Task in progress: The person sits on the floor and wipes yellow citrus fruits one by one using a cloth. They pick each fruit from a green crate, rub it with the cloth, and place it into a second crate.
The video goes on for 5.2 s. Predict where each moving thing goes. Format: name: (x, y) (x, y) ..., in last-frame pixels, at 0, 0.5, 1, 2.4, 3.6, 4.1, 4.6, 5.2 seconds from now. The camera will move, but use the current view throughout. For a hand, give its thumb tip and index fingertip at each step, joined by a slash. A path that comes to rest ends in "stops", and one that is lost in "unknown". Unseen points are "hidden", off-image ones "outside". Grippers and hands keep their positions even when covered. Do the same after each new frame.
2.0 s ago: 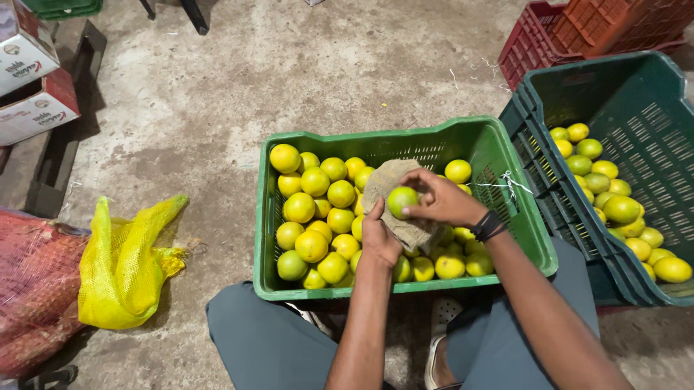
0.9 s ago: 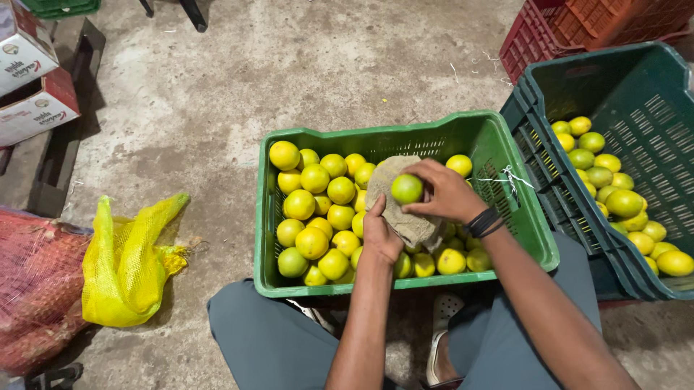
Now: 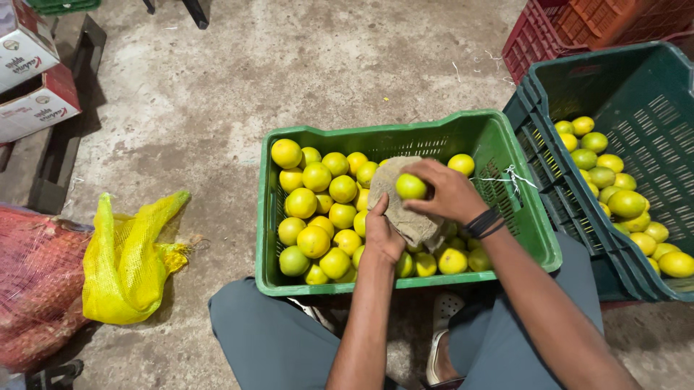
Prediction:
beige cloth: (406, 204) (407, 205) (403, 203) (396, 195) (394, 194) (392, 177) stops
greenish citrus fruit: (411, 186) (411, 181) (407, 186) (587, 131) stops
yellow citrus fruit: (461, 165) (461, 165) (461, 165) (461, 165) (442, 161) (398, 204) (399, 196) (403, 188)
left hand: (384, 194)/(401, 183) (384, 193)/(402, 182) (382, 194)/(400, 182) (372, 193)/(384, 181) (374, 192)/(390, 180) (373, 187)/(399, 179) (370, 190)/(393, 177) (372, 186)/(398, 173)
right hand: (403, 205)/(403, 168) (405, 198)/(408, 163) (409, 202)/(411, 170) (453, 184)/(462, 165) (434, 168)/(441, 151) (406, 204)/(395, 181) (401, 203)/(392, 181) (405, 185)/(401, 179)

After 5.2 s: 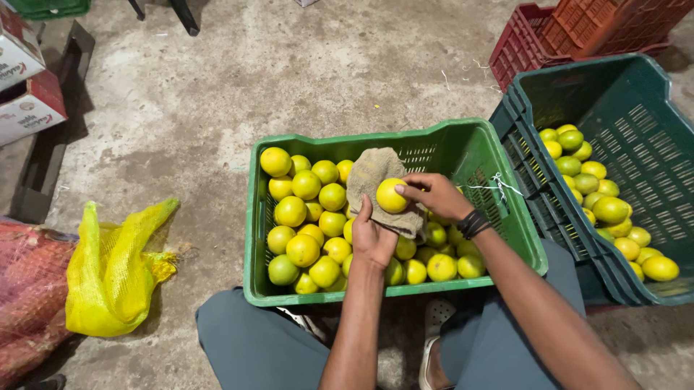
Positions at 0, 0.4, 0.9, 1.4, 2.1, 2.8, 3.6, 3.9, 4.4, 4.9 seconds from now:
beige cloth: (380, 186) (382, 195) (394, 196) (388, 201) (385, 200) (385, 190) (388, 200) (395, 204) stops
yellow citrus fruit: (393, 195) (400, 187) (412, 177) (401, 186) (397, 188) (397, 206) (400, 199) (406, 180) (403, 187) (402, 186)
right hand: (395, 191)/(392, 186) (398, 198)/(398, 170) (407, 181)/(417, 160) (401, 197)/(407, 170) (398, 207)/(393, 172) (401, 227)/(391, 191) (404, 216)/(396, 179) (401, 200)/(410, 162) (398, 206)/(399, 170) (398, 203)/(398, 167)

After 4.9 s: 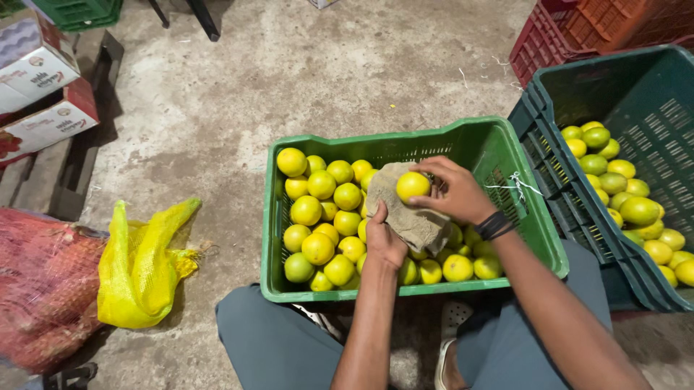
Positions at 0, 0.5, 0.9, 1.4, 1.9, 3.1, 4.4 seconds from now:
beige cloth: (408, 210) (395, 207) (395, 210) (397, 208) (396, 211) (395, 210) (396, 199)
yellow citrus fruit: (413, 187) (403, 197) (401, 195) (407, 189) (405, 196) (408, 204) (410, 212)
right hand: (410, 204)/(409, 168) (402, 217)/(402, 182) (404, 215)/(398, 186) (405, 208)/(408, 175) (405, 214)/(405, 180) (405, 221)/(403, 189) (411, 227)/(404, 199)

